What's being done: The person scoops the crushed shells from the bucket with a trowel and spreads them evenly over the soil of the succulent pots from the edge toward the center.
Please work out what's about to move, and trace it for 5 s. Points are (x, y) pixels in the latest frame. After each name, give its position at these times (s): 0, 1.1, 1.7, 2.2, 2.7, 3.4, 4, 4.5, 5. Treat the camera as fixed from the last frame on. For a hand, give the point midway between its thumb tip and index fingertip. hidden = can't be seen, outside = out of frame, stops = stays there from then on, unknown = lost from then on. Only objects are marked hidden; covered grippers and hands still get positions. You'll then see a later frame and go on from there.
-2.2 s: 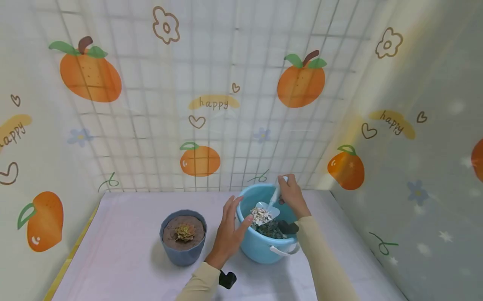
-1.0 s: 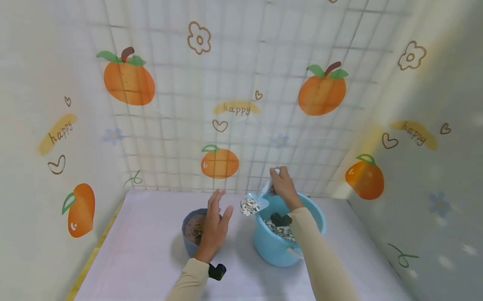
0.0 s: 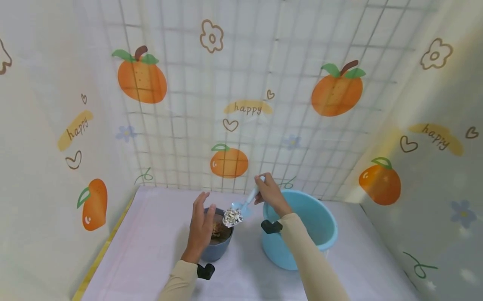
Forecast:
left hand: (228, 197) (224, 208) (225, 224) (226, 224) (227, 224) (228, 224) stops
right hand: (270, 177) (265, 180) stops

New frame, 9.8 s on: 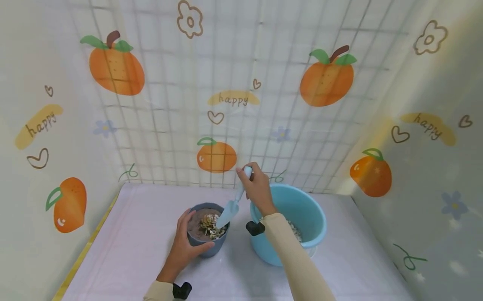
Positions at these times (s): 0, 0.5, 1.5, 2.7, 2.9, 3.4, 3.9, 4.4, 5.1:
light blue trowel: (235, 202) (233, 207) (273, 183) (285, 206) (285, 206) (284, 208) (281, 219) stops
left hand: (220, 222) (222, 223) (247, 210) (284, 227) stops
right hand: (255, 170) (249, 174) (304, 157) (299, 188) (300, 190) (300, 195) (298, 201) stops

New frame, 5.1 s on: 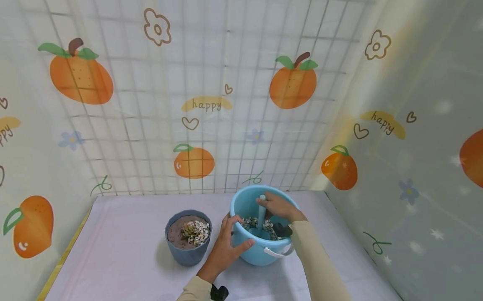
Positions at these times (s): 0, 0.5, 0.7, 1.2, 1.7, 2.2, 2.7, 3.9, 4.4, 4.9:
light blue trowel: (260, 221) (259, 219) (260, 216) (264, 211) (266, 208) (267, 205) (251, 196) (208, 205) (209, 206) (209, 209)
left hand: (262, 225) (261, 224) (261, 224) (262, 225) (262, 225) (259, 220) (222, 211) (200, 226) stops
right hand: (274, 200) (273, 191) (275, 187) (282, 178) (288, 175) (290, 173) (275, 165) (232, 172) stops

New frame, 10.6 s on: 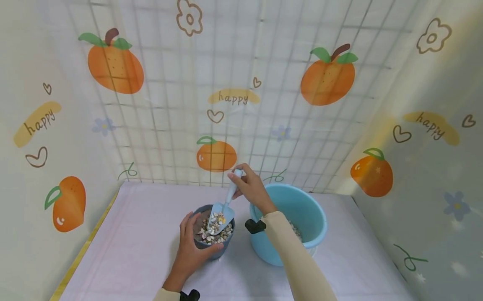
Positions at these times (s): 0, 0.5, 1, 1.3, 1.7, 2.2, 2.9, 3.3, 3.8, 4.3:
light blue trowel: (226, 205) (225, 204) (226, 203) (226, 203) (226, 203) (226, 202) (225, 202) (233, 190) (278, 183) (276, 202)
left hand: (227, 223) (227, 224) (229, 225) (230, 225) (231, 226) (230, 225) (231, 225) (231, 214) (269, 214) (287, 225)
right hand: (246, 173) (246, 173) (246, 173) (246, 173) (246, 172) (247, 172) (248, 171) (262, 161) (311, 158) (292, 177)

